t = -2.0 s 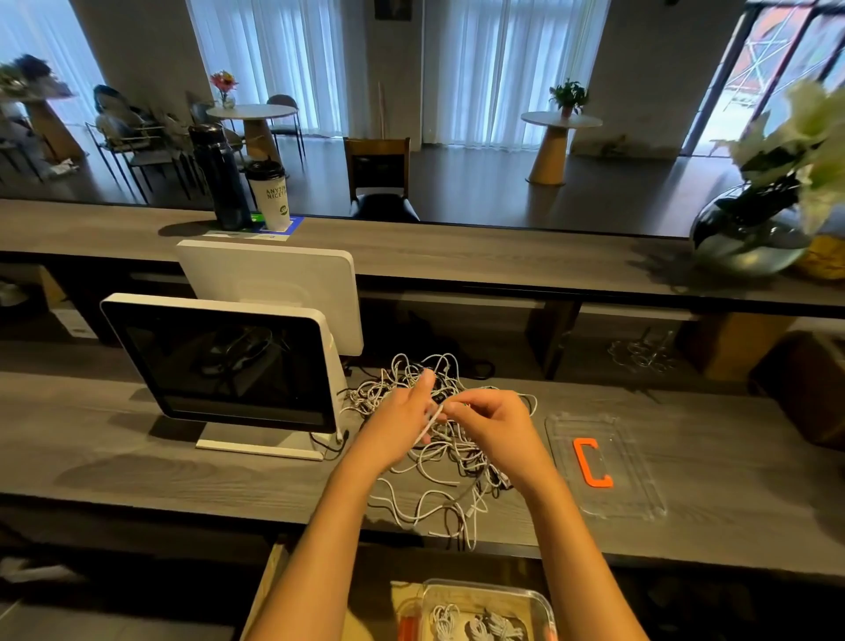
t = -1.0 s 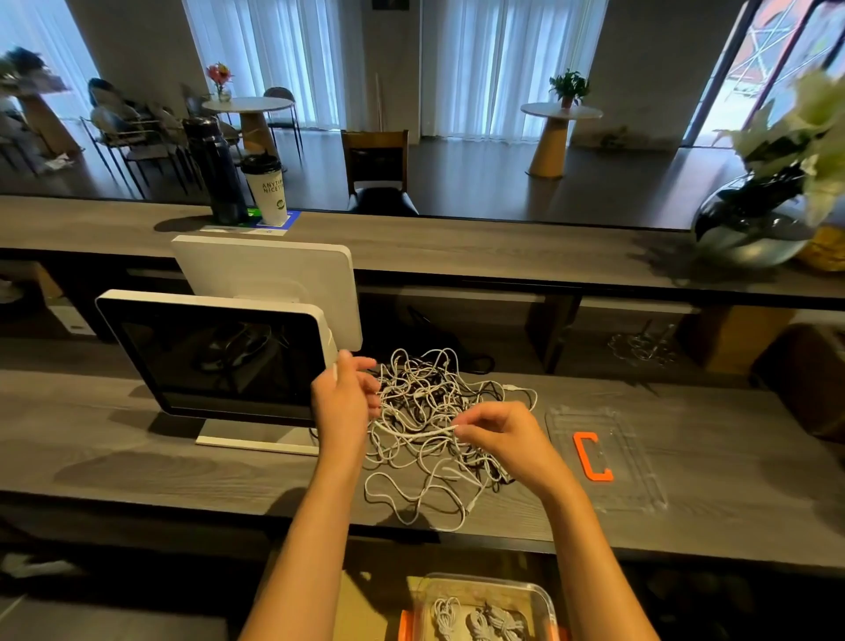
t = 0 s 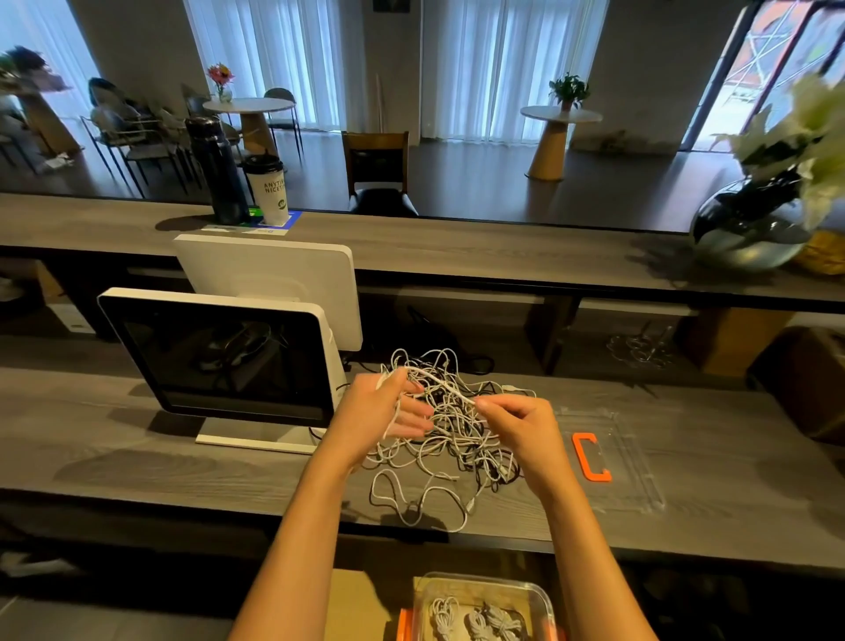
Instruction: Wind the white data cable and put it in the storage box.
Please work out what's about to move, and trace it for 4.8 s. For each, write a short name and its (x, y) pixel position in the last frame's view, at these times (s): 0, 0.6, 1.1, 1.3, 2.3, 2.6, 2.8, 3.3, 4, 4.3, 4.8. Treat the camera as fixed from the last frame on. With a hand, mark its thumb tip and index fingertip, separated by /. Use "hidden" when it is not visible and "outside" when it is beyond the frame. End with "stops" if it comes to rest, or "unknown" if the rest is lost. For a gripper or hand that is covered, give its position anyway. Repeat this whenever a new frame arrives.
white data cable: (422, 383) (416, 425) (448, 425) (426, 408) (453, 435) (441, 416) (418, 409) (407, 437) (437, 423) (386, 394) (426, 422)
left hand: (402, 367)/(423, 393) (394, 363)/(416, 388) (475, 409)/(468, 454) (425, 381)/(429, 422) (463, 389)/(473, 444) (447, 394)/(441, 442) (409, 369)/(436, 395) (382, 349)/(398, 388) (452, 393)/(455, 432) (361, 360)/(395, 364) (423, 363)/(430, 409)
right hand: (472, 404)/(465, 407) (447, 428)/(435, 428) (455, 416)/(452, 415) (466, 419)/(463, 420) (457, 402)/(452, 406) (464, 406)/(465, 418) (474, 409)/(472, 424) (457, 433)/(445, 434) (466, 402)/(467, 417) (471, 414)/(468, 426) (444, 415)/(434, 408)

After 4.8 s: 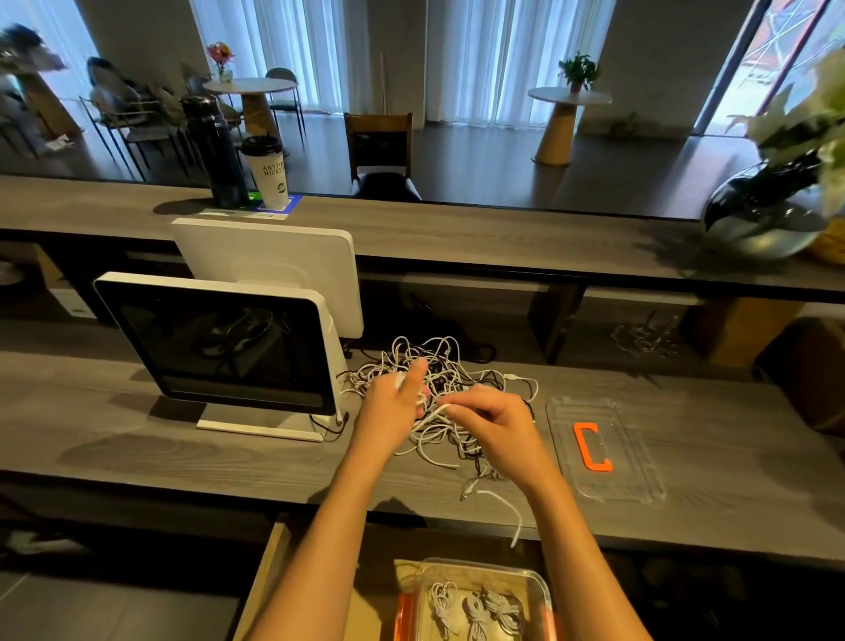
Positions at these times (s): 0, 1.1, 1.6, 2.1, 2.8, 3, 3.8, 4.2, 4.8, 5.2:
white data cable: (425, 412) (388, 399) (427, 416) (421, 429) (450, 410) (460, 409) (442, 404) (472, 410) (435, 396) (464, 415)
left hand: (423, 352)/(430, 398) (359, 358)/(388, 364) (419, 354)/(443, 403) (412, 356)/(459, 415) (439, 395)/(435, 424) (451, 391)/(448, 420) (436, 386)/(426, 416) (461, 389)/(460, 420) (413, 367)/(408, 396) (453, 390)/(433, 423)
right hand: (443, 405)/(433, 398) (452, 414)/(445, 421) (435, 413)/(429, 403) (429, 398)/(420, 411) (480, 391)/(466, 382) (461, 397)/(450, 394) (457, 388)/(448, 390) (470, 376)/(468, 375) (431, 423)/(436, 444) (472, 387)/(471, 388)

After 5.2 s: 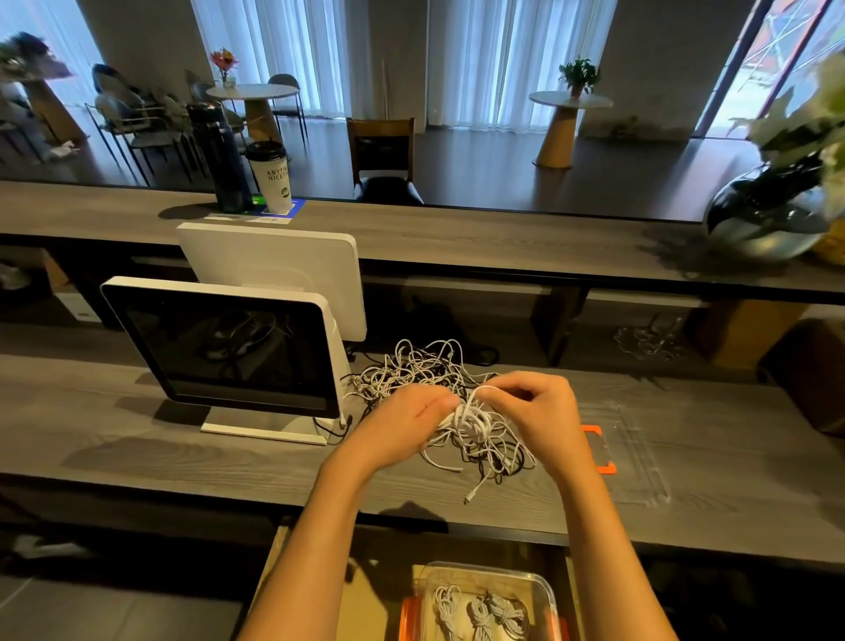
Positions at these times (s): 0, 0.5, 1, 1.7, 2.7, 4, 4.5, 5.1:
white data cable: (469, 418) (445, 391) (440, 411) (464, 415) (449, 389) (454, 389) (446, 390) (445, 417)
left hand: (457, 392)/(438, 426) (418, 368)/(418, 405) (424, 388)/(410, 417) (456, 399)/(450, 406) (448, 394)/(451, 381) (452, 400)/(452, 376) (440, 390)/(450, 373) (442, 416)/(452, 404)
right hand: (476, 390)/(475, 390) (436, 408)/(426, 430) (459, 407)/(450, 414) (470, 401)/(462, 405) (469, 390)/(469, 375) (460, 392)/(455, 392) (457, 388)/(454, 377) (459, 406)/(453, 395)

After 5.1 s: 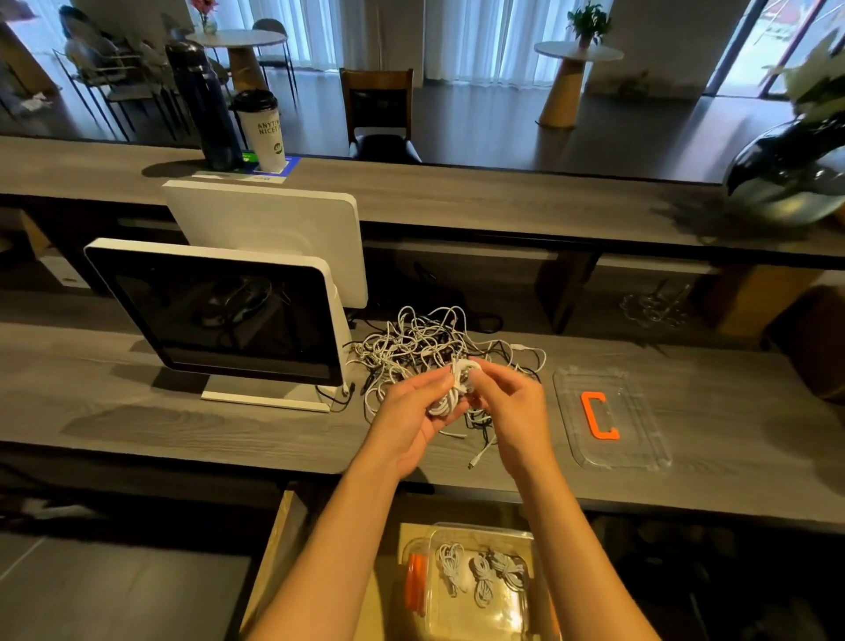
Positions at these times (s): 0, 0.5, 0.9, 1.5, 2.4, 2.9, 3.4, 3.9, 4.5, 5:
white data cable: (456, 386) (473, 494) (480, 563) stops
white data cable: hidden hidden hidden hidden (498, 423) (493, 414) (495, 378) (507, 311) (488, 246) (449, 222)
tangled pile of white and black cables: (422, 354) (422, 354) (422, 354) (422, 354) (422, 354) (471, 323) (462, 326) (472, 345) (494, 372) (494, 372)
left hand: (453, 385)/(463, 372) (475, 491)/(474, 479) (473, 538)/(475, 551) (466, 480)/(486, 494) (464, 404)/(475, 420) (483, 390)/(484, 390) (469, 352)/(478, 361) (432, 310)/(445, 322) (492, 213)/(500, 243) (386, 159)/(406, 180)
right hand: (471, 375)/(464, 363) (484, 488)/(477, 477) (492, 544)/(477, 547) (517, 501)/(501, 503) (508, 418)/(493, 425) (506, 406)/(486, 417) (518, 369)/(499, 374) (549, 334)/(530, 335) (505, 265)/(466, 270) (518, 309)/(505, 318)

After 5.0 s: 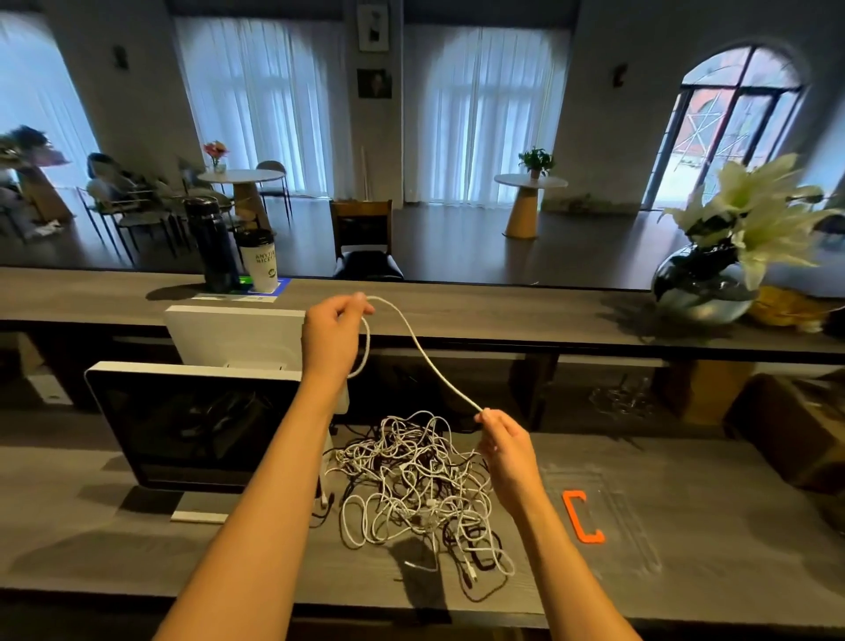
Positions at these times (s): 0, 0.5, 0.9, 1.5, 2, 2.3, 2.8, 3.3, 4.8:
white data cable: (415, 341) (459, 316) (461, 342) (456, 414) (448, 447) (466, 438) (400, 456) (436, 481) (446, 472)
left hand: (361, 296)/(377, 311) (386, 359)/(391, 366) (432, 387)/(448, 413) (404, 393)/(423, 406) (441, 434)/(435, 473) (447, 482)/(437, 521) (329, 415)/(351, 397) (434, 440)/(452, 497) (468, 471)/(453, 514)
right hand: (481, 413)/(470, 421) (499, 301)/(482, 300) (506, 288)/(489, 282) (519, 412)/(519, 429) (457, 443)/(453, 473) (504, 417)/(495, 437) (456, 480)/(455, 485) (455, 459)/(447, 462) (456, 460)/(458, 464)

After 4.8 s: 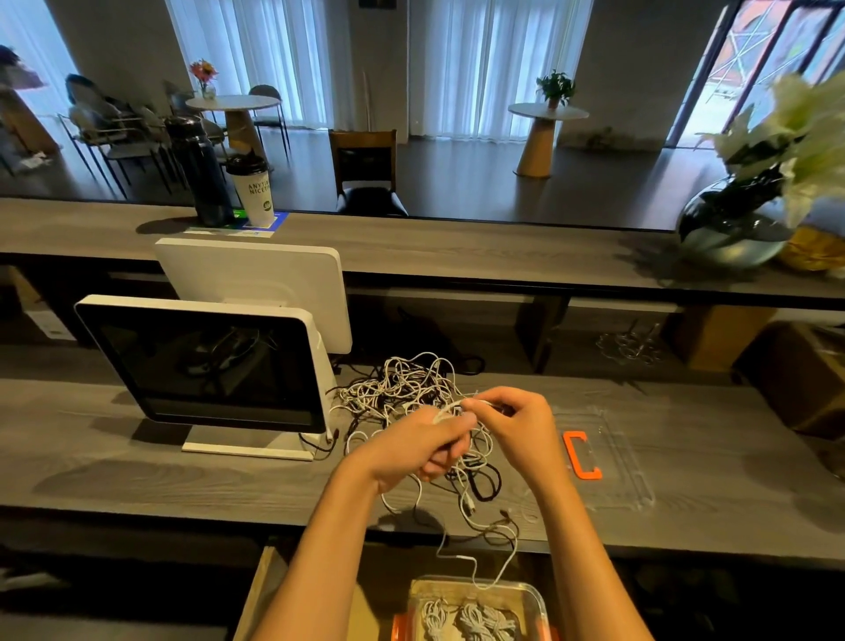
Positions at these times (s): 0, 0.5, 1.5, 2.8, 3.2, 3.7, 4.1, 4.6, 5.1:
white data cable: (450, 412) (387, 393) (420, 429) (438, 439) (422, 404) (418, 392) (437, 393) (467, 411) (456, 398)
left hand: (474, 411)/(457, 453) (346, 359)/(380, 359) (431, 386)/(441, 427) (457, 413)/(457, 456) (400, 371)/(431, 380) (401, 390)/(426, 371) (430, 388)/(447, 368) (458, 395)/(459, 425) (428, 377)/(437, 411)
right hand: (461, 400)/(463, 405) (467, 424)/(458, 421) (462, 419)/(461, 428) (457, 415)/(460, 430) (445, 416)/(441, 432) (435, 389)/(421, 415) (466, 377)/(443, 405) (478, 381)/(468, 406) (450, 409)/(441, 420)

